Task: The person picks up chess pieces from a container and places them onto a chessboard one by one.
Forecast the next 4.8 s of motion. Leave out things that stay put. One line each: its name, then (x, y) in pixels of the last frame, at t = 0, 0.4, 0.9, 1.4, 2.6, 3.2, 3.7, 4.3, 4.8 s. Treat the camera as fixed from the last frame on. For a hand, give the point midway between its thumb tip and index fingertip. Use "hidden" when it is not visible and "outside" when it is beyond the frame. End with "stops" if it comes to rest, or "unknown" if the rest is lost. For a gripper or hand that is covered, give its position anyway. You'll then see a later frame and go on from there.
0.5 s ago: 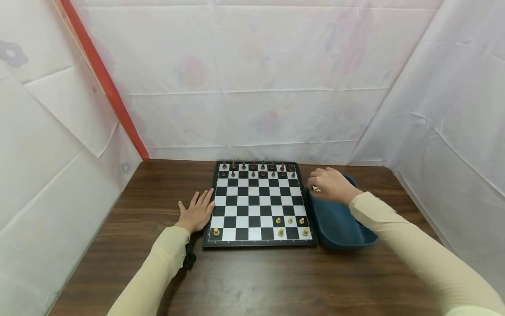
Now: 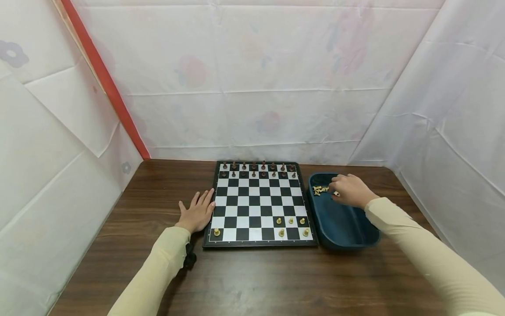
cream chess knight: hidden hidden hidden hidden (339, 194) (323, 201) (308, 211) (294, 226) (293, 233)
right hand: (326, 197) (334, 201) (337, 201) (336, 201) (332, 200) (318, 201) (304, 212) (289, 229) (288, 233)

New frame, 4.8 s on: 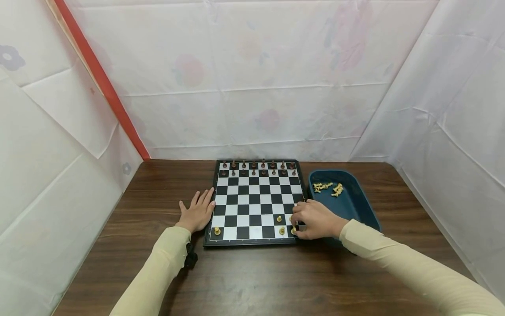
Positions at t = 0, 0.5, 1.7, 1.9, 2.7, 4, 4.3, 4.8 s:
right hand: (288, 231) (293, 225) (328, 195) (330, 195) (333, 194) (333, 191) (330, 189) (323, 188)

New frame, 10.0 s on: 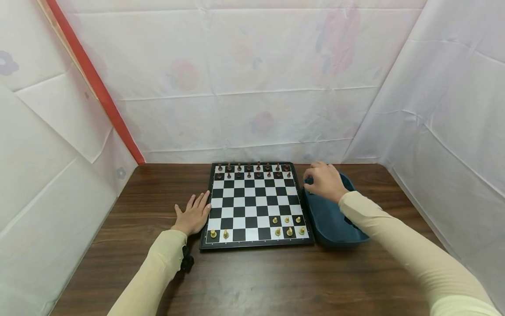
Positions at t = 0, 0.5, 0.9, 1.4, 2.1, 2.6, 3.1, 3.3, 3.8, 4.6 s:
tall cream chess piece: hidden hidden hidden hidden hidden hidden (316, 187) (316, 187) (316, 185) (303, 178)

